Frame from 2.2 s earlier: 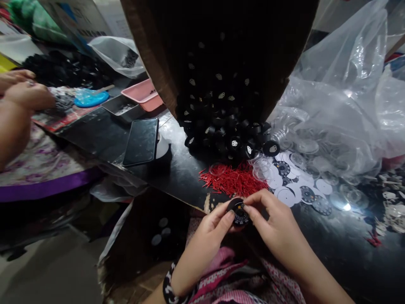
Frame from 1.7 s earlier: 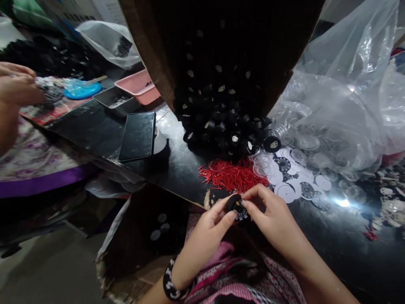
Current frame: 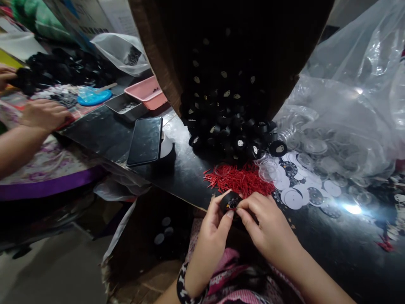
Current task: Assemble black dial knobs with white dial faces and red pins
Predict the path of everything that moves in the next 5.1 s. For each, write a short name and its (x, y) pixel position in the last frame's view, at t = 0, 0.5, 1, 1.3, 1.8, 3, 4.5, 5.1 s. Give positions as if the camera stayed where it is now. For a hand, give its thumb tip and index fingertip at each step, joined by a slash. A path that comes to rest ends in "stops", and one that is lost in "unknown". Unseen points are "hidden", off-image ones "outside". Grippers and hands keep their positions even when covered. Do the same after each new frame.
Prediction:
black round knob housing: (230, 202) (232, 211) (235, 206) (238, 207) (245, 212) (244, 216) hidden hidden
black round knob housing: (256, 152) (256, 152) (256, 152) (256, 152) (256, 152) (256, 152) (239, 207) (235, 204)
printed dial face: (231, 206) hidden hidden hidden (246, 212) hidden hidden hidden
printed dial face: hidden hidden hidden hidden hidden hidden (294, 194) (252, 216)
red pointer pin: (233, 209) (237, 209) (242, 210) (244, 211) (246, 213) hidden hidden hidden
clear plastic dial cover: hidden hidden hidden hidden (307, 162) (244, 214) hidden hidden
left hand: (232, 207)/(233, 196) (235, 218)/(234, 202) (233, 213)/(232, 198) (238, 213)/(235, 200) (244, 209)/(245, 203) (245, 220)/(245, 205) (231, 198)/(243, 198) (226, 198)/(243, 193)
right hand: (243, 209)/(239, 216) (247, 217)/(247, 228) (245, 210)/(240, 213) (248, 213)/(249, 217) (307, 162)/(306, 155) (251, 189)/(252, 210) (304, 197)/(293, 191) (259, 210)/(257, 208)

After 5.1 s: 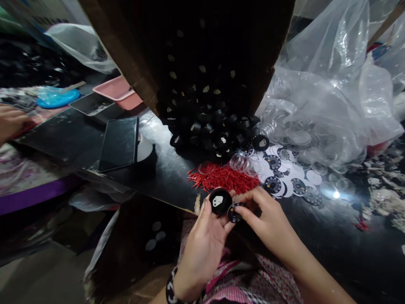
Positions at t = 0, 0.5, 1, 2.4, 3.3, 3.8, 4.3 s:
black round knob housing: (220, 202) (226, 203) (230, 208) (184, 207) (207, 199) (216, 205) (217, 206)
printed dial face: (235, 213) (231, 207) (232, 211) (183, 207) (206, 199) (216, 207) (217, 208)
left hand: (208, 197)/(226, 191) (223, 207)/(224, 193) (225, 210)/(228, 197) (183, 206)/(186, 199) (204, 204)/(202, 189) (218, 210)/(217, 198) (217, 212)/(218, 194)
right hand: (242, 206)/(239, 205) (234, 200)/(238, 205) (237, 203)/(240, 208) (209, 192)/(210, 192) (220, 206)/(219, 214) (227, 210)/(226, 220) (229, 212)/(227, 218)

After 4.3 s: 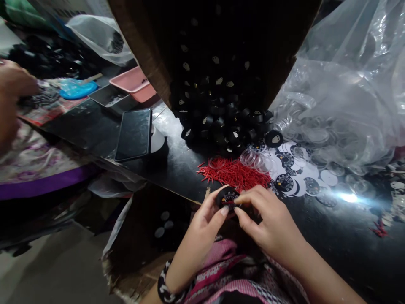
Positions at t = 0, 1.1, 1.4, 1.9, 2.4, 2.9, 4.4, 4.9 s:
black round knob housing: (227, 199) (244, 196) (240, 197) (242, 209) (225, 216) hidden hidden hidden
black round knob housing: (273, 139) (273, 139) (273, 139) (273, 139) (273, 139) (278, 161) (228, 198) (241, 201)
printed dial face: (228, 201) (244, 196) (240, 194) (232, 206) (225, 217) hidden hidden hidden
red pointer pin: (231, 203) (244, 195) (239, 200) (232, 209) (225, 217) hidden hidden hidden
clear plastic dial cover: hidden (295, 158) (242, 192) (243, 208) (225, 216) hidden hidden hidden
left hand: (229, 205)/(229, 188) (235, 192)/(243, 189) (237, 193)/(241, 188) (246, 212)/(246, 197) (219, 212)/(221, 201) (201, 213)/(206, 201) (220, 200)/(227, 185) (238, 205)/(241, 190)
right hand: (241, 206)/(239, 212) (299, 161)/(293, 154) (249, 208)/(239, 207) (249, 184)/(249, 204) (246, 173)/(248, 182) (283, 160)/(283, 152) unknown

